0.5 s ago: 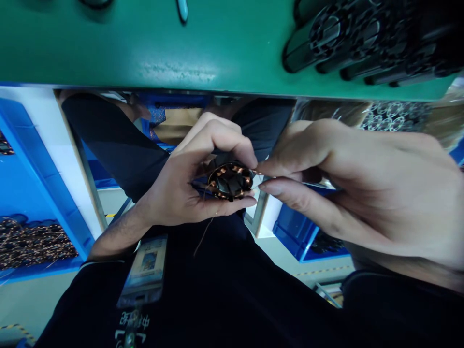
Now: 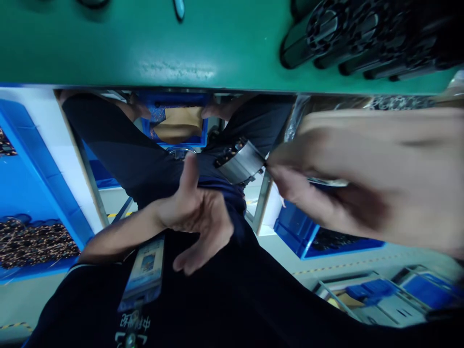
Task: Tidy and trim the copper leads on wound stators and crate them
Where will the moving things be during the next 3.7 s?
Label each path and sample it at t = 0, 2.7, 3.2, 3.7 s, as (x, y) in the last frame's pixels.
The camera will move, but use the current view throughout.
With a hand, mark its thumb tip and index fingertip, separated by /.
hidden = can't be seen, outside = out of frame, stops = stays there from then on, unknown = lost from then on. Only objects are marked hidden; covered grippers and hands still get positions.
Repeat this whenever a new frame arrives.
copper-wound stator: (240, 161) (190, 177) (213, 180) (218, 161)
left hand: (200, 163)/(222, 209) (213, 225)/(205, 164) (217, 212)/(228, 175) (221, 190)/(233, 140)

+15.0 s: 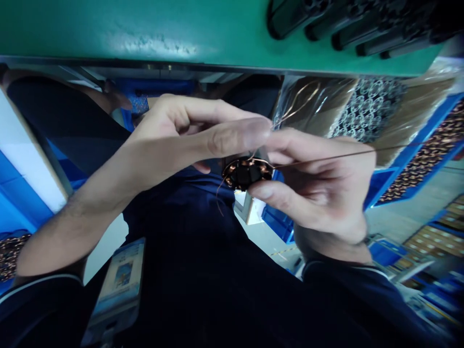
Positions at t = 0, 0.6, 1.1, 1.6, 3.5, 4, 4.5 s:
copper-wound stator: (246, 169) (251, 162) (251, 166) (221, 153) (214, 163) (202, 160) (211, 138)
left hand: (261, 142)/(269, 131) (271, 138)/(263, 138) (241, 99)/(255, 87) (238, 178)/(251, 116) (234, 177)/(234, 123) (216, 170)/(216, 143) (253, 170)/(202, 123)
right hand: (239, 191)/(237, 137) (243, 187)/(252, 130) (242, 200)/(232, 156) (237, 184)/(235, 127) (246, 173)/(227, 169) unknown

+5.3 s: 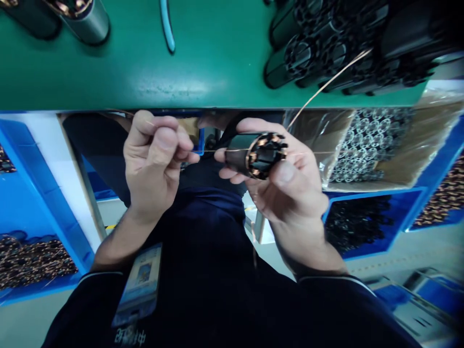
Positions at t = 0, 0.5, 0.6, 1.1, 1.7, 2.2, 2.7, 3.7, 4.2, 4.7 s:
copper-wound stator: (259, 155) (267, 139) (293, 126) (291, 144) (283, 128) (298, 137) (249, 140) (303, 244) (247, 164) hidden
left hand: (168, 133)/(176, 125) (269, 207)/(241, 122) (274, 180)/(252, 86) (294, 201)/(260, 208) (279, 149)/(255, 184) (286, 167)/(257, 194) (235, 158)/(198, 171) (297, 259)/(265, 236) (224, 188)/(211, 195) (184, 186)/(173, 165)
right hand: (260, 174)/(238, 126) (253, 163)/(292, 76) (267, 160)/(297, 68) (287, 160)/(274, 110) (272, 149)/(276, 82) (304, 165)/(296, 83) (261, 149)/(257, 142) (345, 247)/(345, 267) unknown

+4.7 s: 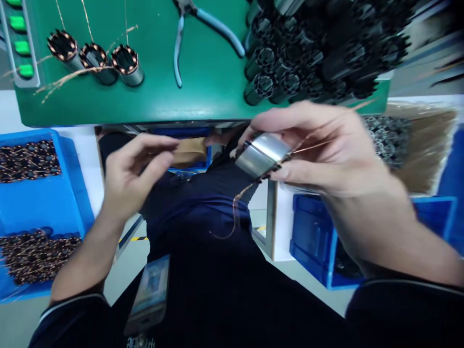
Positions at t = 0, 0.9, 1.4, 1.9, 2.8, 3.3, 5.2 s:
copper-wound stator: (262, 158) (287, 107) (152, 145) (118, 150) (177, 177) (156, 169) (56, 245)
blue-handled cutting pliers: (197, 29) (197, 29) (197, 29) (183, 38) (275, 139) hidden hidden
right hand: (267, 173)/(264, 120) (265, 128)/(284, 95) (167, 186)/(176, 140) (179, 77)/(190, 28) (211, 153)/(196, 158) unknown

